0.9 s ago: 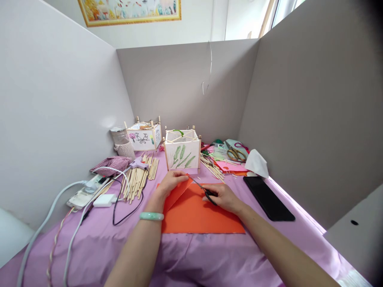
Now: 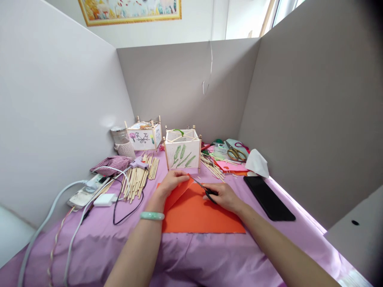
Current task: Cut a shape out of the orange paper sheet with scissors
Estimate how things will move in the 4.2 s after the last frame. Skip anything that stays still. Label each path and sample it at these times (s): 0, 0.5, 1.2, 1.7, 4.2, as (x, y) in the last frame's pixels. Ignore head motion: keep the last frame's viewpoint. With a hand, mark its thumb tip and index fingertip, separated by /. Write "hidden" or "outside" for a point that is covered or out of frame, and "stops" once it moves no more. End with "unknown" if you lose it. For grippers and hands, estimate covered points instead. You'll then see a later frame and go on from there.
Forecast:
left hand: (190, 178)/(189, 179) (187, 174)/(186, 174) (189, 175)/(188, 175) (190, 175)/(188, 176) (227, 179)/(230, 177)

